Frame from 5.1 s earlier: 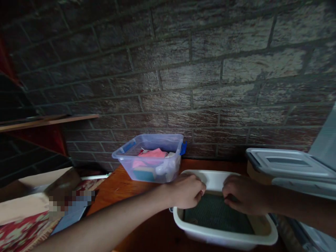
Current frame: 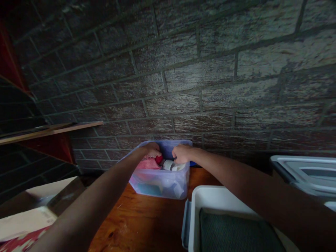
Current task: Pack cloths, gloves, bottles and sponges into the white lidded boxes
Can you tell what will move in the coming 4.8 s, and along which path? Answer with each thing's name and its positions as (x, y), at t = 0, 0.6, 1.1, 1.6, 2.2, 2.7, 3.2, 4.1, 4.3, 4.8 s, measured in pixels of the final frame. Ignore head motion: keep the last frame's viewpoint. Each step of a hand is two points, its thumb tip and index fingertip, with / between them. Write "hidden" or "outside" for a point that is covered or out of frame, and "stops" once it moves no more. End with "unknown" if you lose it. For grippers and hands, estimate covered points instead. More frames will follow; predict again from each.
red patterned pack of paper cups: hidden (168, 123) (221, 141) (227, 146) (232, 151) (240, 151) (236, 166) (217, 176) (214, 178) (216, 171)
right hand: (175, 161)/(175, 157) (194, 144)/(196, 126) (217, 154)/(221, 117) (223, 148)/(220, 123) (234, 137)/(227, 139) (237, 179)/(239, 122) (250, 195)/(239, 132) (272, 207)/(270, 181) (277, 215)/(272, 190) (253, 208)/(250, 181)

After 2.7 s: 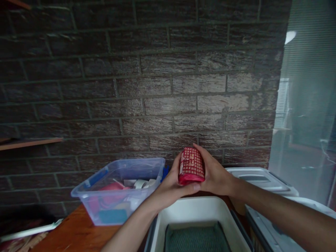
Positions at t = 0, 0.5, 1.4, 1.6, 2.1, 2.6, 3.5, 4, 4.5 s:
red patterned pack of paper cups: (192, 167) (188, 178) (178, 189) (176, 191) (176, 183) (184, 190) (187, 195) (183, 193) (184, 192)
left hand: (200, 186)/(189, 150) (195, 199)/(184, 158) unknown
right hand: (191, 188)/(193, 145) (197, 199)/(191, 152) (215, 208)/(215, 188) (219, 214)/(219, 196) (203, 211)/(204, 190) (181, 199)/(181, 178) (186, 209)/(183, 179) (184, 218)/(180, 176) (190, 205)/(186, 177)

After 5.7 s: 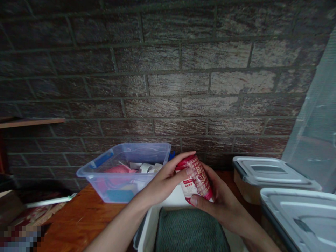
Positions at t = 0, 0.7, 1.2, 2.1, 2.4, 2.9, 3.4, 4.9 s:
left hand: (192, 170)/(196, 153) (190, 171)/(197, 156) (186, 163)/(193, 159) (187, 163)/(193, 152) (186, 163)/(191, 151) (185, 162)/(190, 151) (186, 170)/(190, 151) (193, 177)/(193, 151)
right hand: (196, 199)/(194, 162) (196, 195)/(193, 165) (197, 191)/(192, 167) (198, 192)/(192, 169) (200, 188)/(193, 170) (200, 186)/(194, 169) (209, 178)/(196, 171) (197, 197)/(194, 166)

